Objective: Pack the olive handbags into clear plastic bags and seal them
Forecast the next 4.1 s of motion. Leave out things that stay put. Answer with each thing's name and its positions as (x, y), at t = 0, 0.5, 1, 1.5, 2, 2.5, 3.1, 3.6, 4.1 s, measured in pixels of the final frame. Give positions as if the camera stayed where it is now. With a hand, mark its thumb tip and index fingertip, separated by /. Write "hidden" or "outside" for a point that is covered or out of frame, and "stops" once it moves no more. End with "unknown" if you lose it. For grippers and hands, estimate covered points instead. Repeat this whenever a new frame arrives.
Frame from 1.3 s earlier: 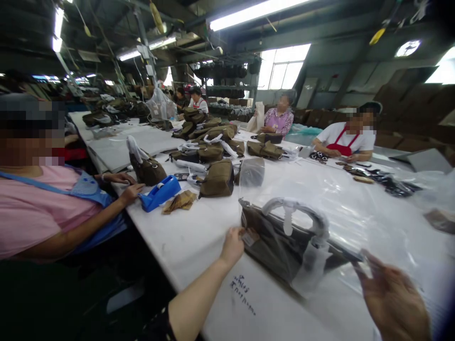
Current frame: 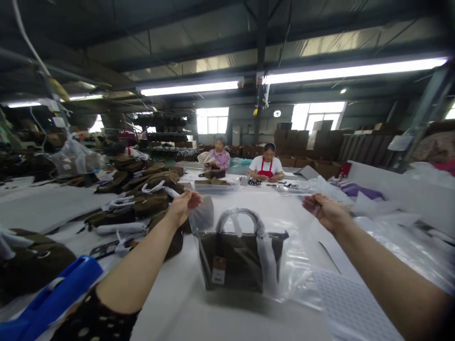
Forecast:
olive handbag with wrapped handles: (240, 260) (248, 275) (249, 308) (247, 313) (254, 330) (245, 317) (247, 314) (250, 325) (243, 331)
clear plastic bag: (252, 246) (261, 293) outside outside outside outside outside outside outside
left hand: (193, 190)/(197, 196) (191, 299)/(194, 310) outside outside outside outside/(238, 324) outside/(237, 325) outside/(226, 330) outside/(232, 339)
right hand: (319, 199)/(319, 199) (346, 319)/(347, 317) outside outside outside outside outside outside (242, 308)/(244, 293)

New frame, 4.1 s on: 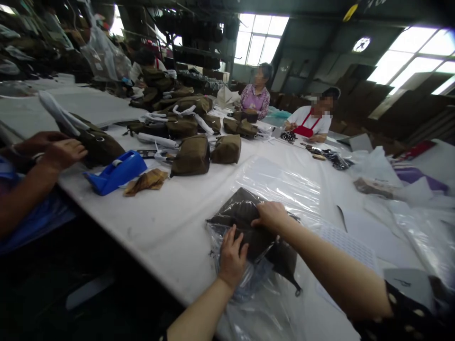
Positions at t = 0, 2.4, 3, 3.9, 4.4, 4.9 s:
olive handbag with wrapped handles: (252, 232) (259, 241) stops
clear plastic bag: (255, 260) (271, 260) (266, 263) (259, 265) (261, 259) (258, 258)
left hand: (245, 245)/(243, 233) (227, 305)/(236, 303) (208, 281)/(210, 286) (257, 258)/(251, 250) (245, 238)/(240, 243) (246, 267)/(243, 244)
right hand: (256, 219)/(259, 212) (311, 313)/(301, 310) (295, 298)/(290, 297) (285, 296)/(281, 298) (298, 292)/(293, 300) (295, 289)/(295, 287)

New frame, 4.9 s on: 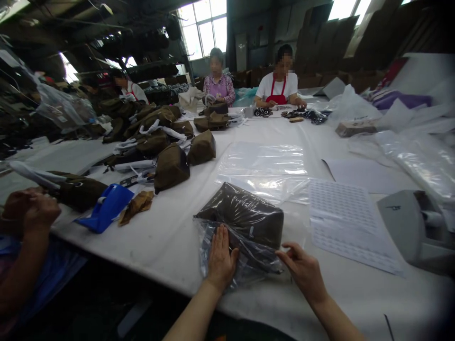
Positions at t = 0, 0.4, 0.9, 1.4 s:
right hand: (281, 252)/(284, 250) outside outside (322, 228)/(333, 237)

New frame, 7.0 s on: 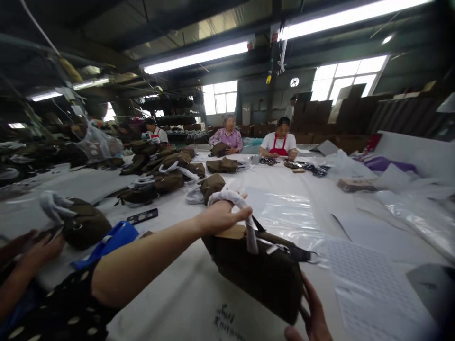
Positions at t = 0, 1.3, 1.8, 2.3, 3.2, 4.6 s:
olive handbag with wrapped handles: (257, 265) outside outside outside (279, 300) (277, 303)
left hand: (252, 208)/(247, 196) (273, 309)/(286, 290) outside (186, 306)/(199, 300) (242, 293)/(231, 258) (300, 266)/(302, 263)
right hand: (296, 315)/(313, 281) (287, 305)/(283, 289) outside/(315, 320) (306, 320)/(309, 318) (309, 290)/(305, 264) (312, 290)/(320, 276)

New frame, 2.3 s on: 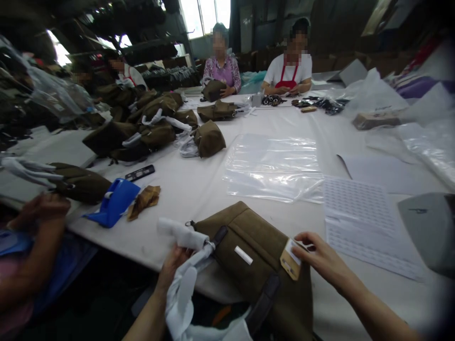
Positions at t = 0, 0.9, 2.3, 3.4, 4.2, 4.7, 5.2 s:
olive handbag with wrapped handles: (256, 263) (270, 234) (268, 234) (279, 236) (265, 240) (264, 241) (263, 230)
left hand: (183, 245)/(198, 238) (235, 232)/(225, 204) (294, 205)/(295, 202) (292, 205)/(292, 209) (254, 239)/(259, 220) (254, 245)/(249, 219) (232, 192)/(234, 189)
right hand: (293, 245)/(296, 242) (300, 224)/(300, 203) (302, 222)/(312, 212) (297, 209)/(293, 211) (276, 253)/(272, 238) (273, 242)/(267, 230) (300, 207)/(301, 195)

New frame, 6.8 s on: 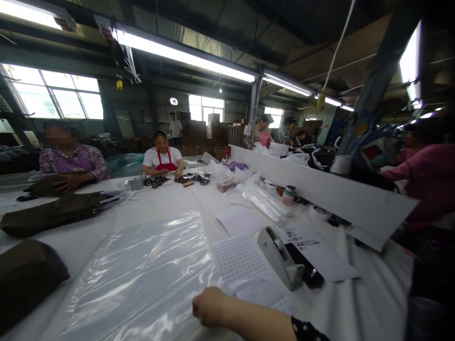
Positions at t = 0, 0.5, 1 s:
clear plastic bag: (142, 279) (143, 285) (152, 294)
right hand: (201, 319)/(199, 316) (189, 325)/(191, 309) unknown

